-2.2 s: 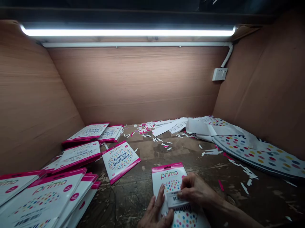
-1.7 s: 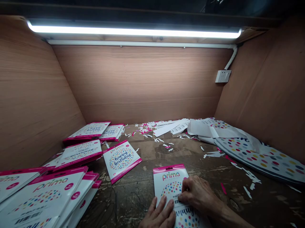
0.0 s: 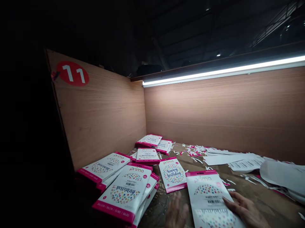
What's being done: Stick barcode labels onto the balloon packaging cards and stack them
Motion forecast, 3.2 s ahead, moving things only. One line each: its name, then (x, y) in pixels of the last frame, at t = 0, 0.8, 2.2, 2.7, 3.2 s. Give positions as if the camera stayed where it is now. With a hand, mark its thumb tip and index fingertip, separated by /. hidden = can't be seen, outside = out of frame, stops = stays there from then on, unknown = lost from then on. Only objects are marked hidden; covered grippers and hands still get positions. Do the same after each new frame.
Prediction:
barcode label: (212, 199) (212, 185) hidden hidden hidden
pink and white balloon packaging cards: (211, 201) (212, 189) hidden (143, 155) (146, 156)
happy birthday balloon packaging card: (173, 174) (170, 168) (202, 185) stops
right hand: (222, 196)/(221, 194) (222, 185)/(225, 184) unknown

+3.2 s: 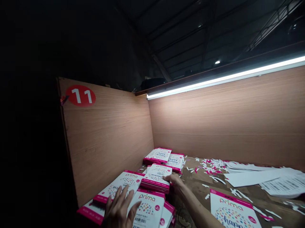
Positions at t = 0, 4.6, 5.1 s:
pink and white balloon packaging cards: (157, 176) (174, 152) (174, 152)
left hand: (136, 203)/(134, 192) outside outside

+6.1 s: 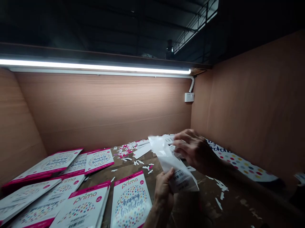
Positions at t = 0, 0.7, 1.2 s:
strip of barcode labels: (174, 168) (174, 176) (177, 179)
left hand: (176, 168)/(178, 170) (172, 180)/(174, 188) (176, 183)/(180, 191)
right hand: (176, 150)/(174, 153) (179, 192)/(173, 189) (181, 194)/(180, 201)

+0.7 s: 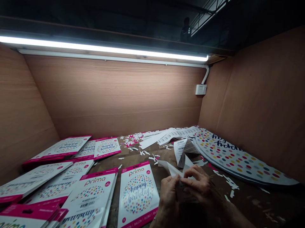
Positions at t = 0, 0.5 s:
right hand: (187, 185)/(181, 182) (191, 188)/(189, 195)

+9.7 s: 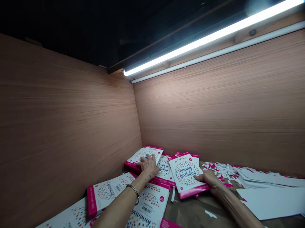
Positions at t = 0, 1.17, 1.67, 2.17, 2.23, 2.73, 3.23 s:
bunch of balloon packaging cards: (187, 174) (199, 179) (202, 174) outside hidden hidden hidden
left hand: (160, 169)/(154, 155) (169, 163)/(164, 160) (181, 150)/(181, 151) outside/(300, 188) unknown
right hand: (194, 177)/(196, 176) (205, 171)/(204, 175) (216, 177)/(215, 172) unknown

